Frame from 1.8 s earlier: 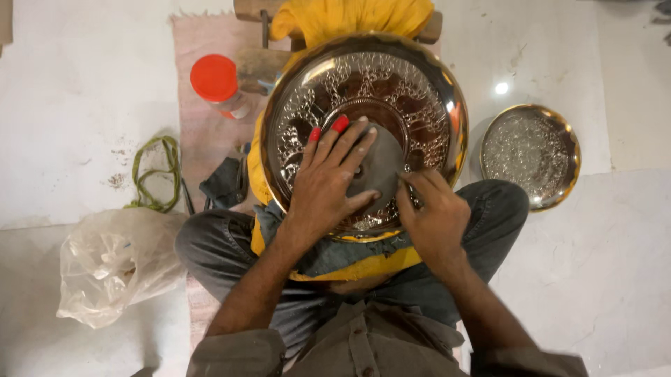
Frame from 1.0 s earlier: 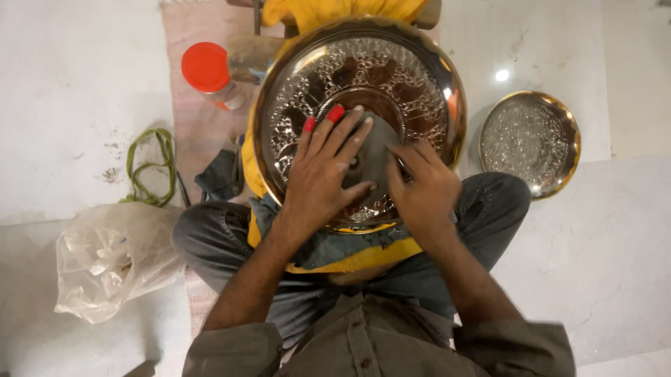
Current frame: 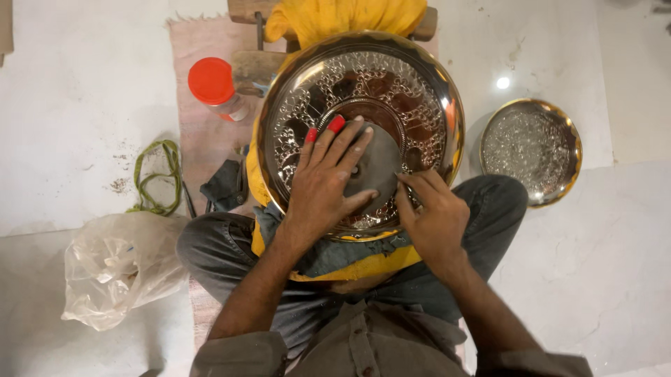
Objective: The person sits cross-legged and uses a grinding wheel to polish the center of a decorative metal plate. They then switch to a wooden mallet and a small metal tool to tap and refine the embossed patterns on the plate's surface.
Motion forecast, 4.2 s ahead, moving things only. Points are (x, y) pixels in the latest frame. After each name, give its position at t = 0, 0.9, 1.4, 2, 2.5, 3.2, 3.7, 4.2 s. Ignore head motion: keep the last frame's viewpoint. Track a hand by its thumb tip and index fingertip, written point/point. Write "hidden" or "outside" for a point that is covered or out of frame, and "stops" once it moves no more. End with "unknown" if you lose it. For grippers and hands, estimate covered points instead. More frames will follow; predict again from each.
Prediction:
grey round disc: (361, 169) (353, 166) (353, 166) (353, 166) (353, 166) (352, 166) (334, 170) (215, 169)
small metal engraving chisel: (403, 180) (385, 201) (374, 209) (372, 208) (369, 211) (390, 204) (400, 202) (416, 202)
left hand: (372, 197)/(370, 129) (397, 219)/(399, 189) (386, 218)/(387, 201) (368, 197)/(381, 205) (375, 221)/(383, 212) (355, 177)/(305, 124) (310, 161)/(300, 153) (193, 146)/(179, 142)
right hand: (394, 171)/(394, 158) (400, 204)/(388, 199) (384, 213)/(377, 211) (377, 210)/(367, 197) (389, 209)/(371, 201) (387, 208)/(386, 192) (399, 211)/(398, 196) (418, 215)/(414, 196)

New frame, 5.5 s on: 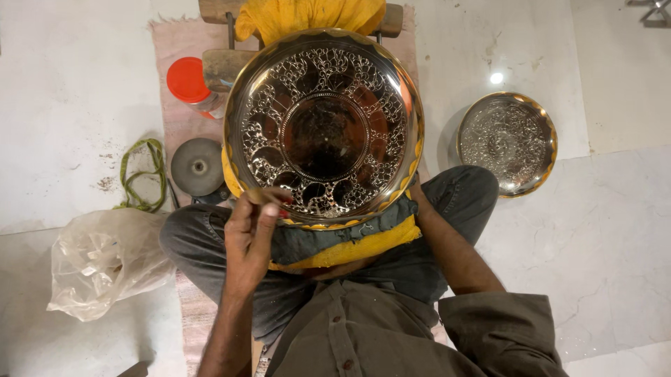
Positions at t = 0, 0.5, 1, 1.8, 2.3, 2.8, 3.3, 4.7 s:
wooden mallet stick: hidden hidden (508, 153) (446, 165) (446, 159) (439, 149) (436, 144) (447, 156)
small metal engraving chisel: (262, 197) (188, 257) (245, 216) (375, 155) (365, 148) (372, 158) (375, 160) (368, 166)
left hand: (272, 206)/(278, 208) (211, 249)/(162, 252) (244, 225)/(248, 211) (377, 179)/(379, 157) (376, 173)/(374, 158) (380, 180)/(379, 148) (381, 179)/(380, 150) (383, 180)/(387, 149)
right hand: (382, 150)/(378, 146) (396, 140)/(392, 139) (500, 166)/(507, 148) (454, 206)/(471, 165) (464, 201)/(478, 160) (466, 187)/(470, 142) (468, 181)/(463, 133) (470, 182)/(455, 140)

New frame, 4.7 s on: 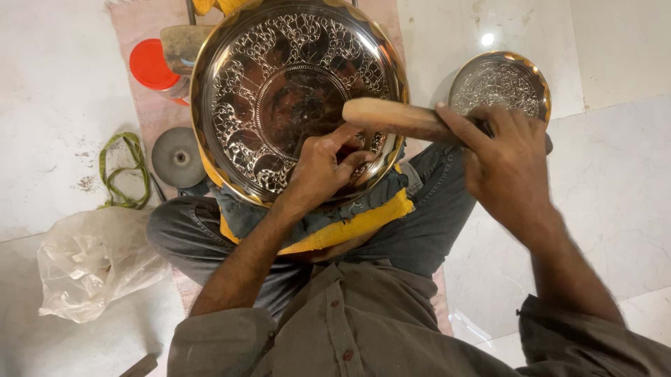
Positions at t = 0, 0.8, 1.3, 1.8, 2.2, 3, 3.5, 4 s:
wooden mallet stick: (435, 125) (423, 112) (440, 115) (424, 133) (458, 123) (452, 146) (426, 147) (460, 148)
small metal engraving chisel: (354, 142) (368, 139) (371, 139) (357, 144) (373, 141) (375, 145) (368, 146) (378, 149)
left hand: (371, 156)/(373, 122) (372, 159)/(374, 126) (369, 161)/(374, 129) (369, 161)/(381, 128) (370, 163)/(381, 132) (372, 165)/(387, 132) (370, 167)/(387, 136) (370, 168)/(392, 137)
right hand: (461, 150)/(442, 106) (452, 149)/(450, 106) (449, 157)/(455, 109) (454, 162)/(453, 118) (451, 161)/(464, 112) (445, 174)/(465, 128) (449, 181)/(453, 140) (449, 182)/(468, 140)

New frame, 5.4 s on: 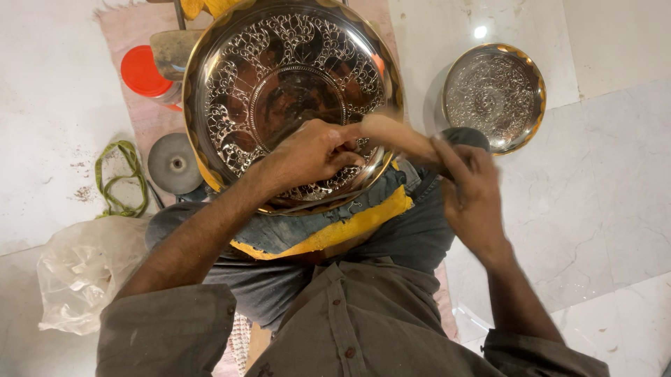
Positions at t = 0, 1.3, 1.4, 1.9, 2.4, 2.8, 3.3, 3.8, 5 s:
wooden mallet stick: (415, 147) (415, 153) (455, 150) (446, 160) (415, 158) (415, 163) (418, 162) (456, 152) (416, 154)
small metal engraving chisel: (359, 145) (364, 148) (375, 149) (375, 150) (368, 151) (368, 155) (374, 155) (371, 146) (368, 147)
left hand: (364, 164)/(382, 131) (363, 165)/(386, 139) (363, 162)/(389, 136) (364, 164)/(381, 144) (364, 165)/(387, 143) (360, 163)/(392, 148) (354, 159)/(387, 148) (359, 158)/(382, 136) (362, 161)/(380, 141)
right hand: (440, 178)/(452, 134) (435, 184)/(447, 144) (435, 184)/(456, 142) (428, 189)/(457, 148) (427, 191)/(441, 154) (430, 190)/(445, 161) (427, 199)/(439, 162) (436, 182)/(463, 142) (424, 189)/(444, 149)

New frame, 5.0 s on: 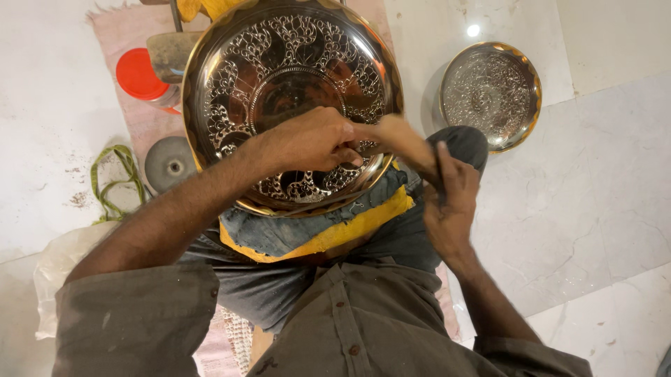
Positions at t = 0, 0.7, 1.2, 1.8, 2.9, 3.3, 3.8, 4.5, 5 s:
wooden mallet stick: (415, 154) (455, 157) (436, 170) (470, 167) (460, 139) (410, 147) (436, 154) (467, 157) (481, 163)
left hand: (362, 162)/(379, 141) (361, 162)/(387, 144) (362, 163)/(388, 144) (361, 162)/(390, 150) (360, 158)/(384, 134) (359, 159)/(384, 136) (359, 159)/(385, 136) (358, 153)/(389, 137) (360, 157)/(388, 141)
right hand: (424, 188)/(443, 148) (425, 187)/(453, 148) (424, 189)/(459, 155) (428, 191)/(458, 160) (426, 183)/(455, 145) (423, 185)/(438, 144) (423, 187)/(446, 148) (423, 189)/(457, 152) (425, 191)/(455, 160)

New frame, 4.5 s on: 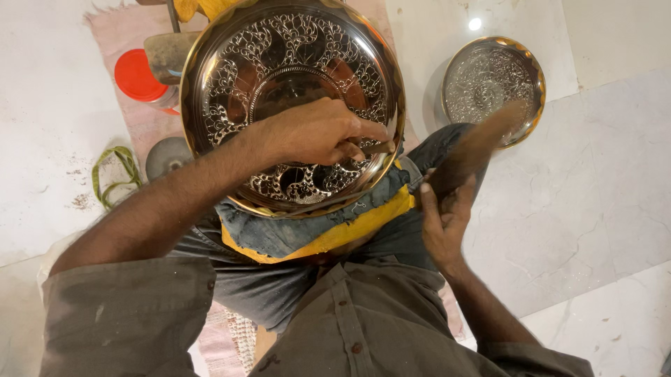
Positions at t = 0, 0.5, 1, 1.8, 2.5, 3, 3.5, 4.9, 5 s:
wooden mallet stick: (470, 155) (484, 160) (468, 154) (394, 111) (363, 87) (358, 104) (355, 93) (381, 101) (376, 93)
small metal engraving chisel: (379, 148) (378, 149) (379, 151) (323, 123) (326, 121) (325, 128) (328, 123) (323, 112) (325, 112)
left hand: (360, 152)/(391, 136) (361, 156)/(390, 140) (363, 161)/(380, 146) (336, 136)/(326, 112) (340, 138)/(329, 111) (340, 136)/(329, 110) (340, 138)/(330, 107) (336, 127)/(326, 100) (340, 127)/(329, 103)
right hand: (425, 187)/(459, 150) (427, 189)/(457, 158) (423, 189)/(457, 158) (446, 140)/(422, 97) (428, 125)/(400, 79) (417, 122)/(385, 89) (419, 126)/(389, 83) (428, 122)/(405, 88) (427, 119)/(406, 89)

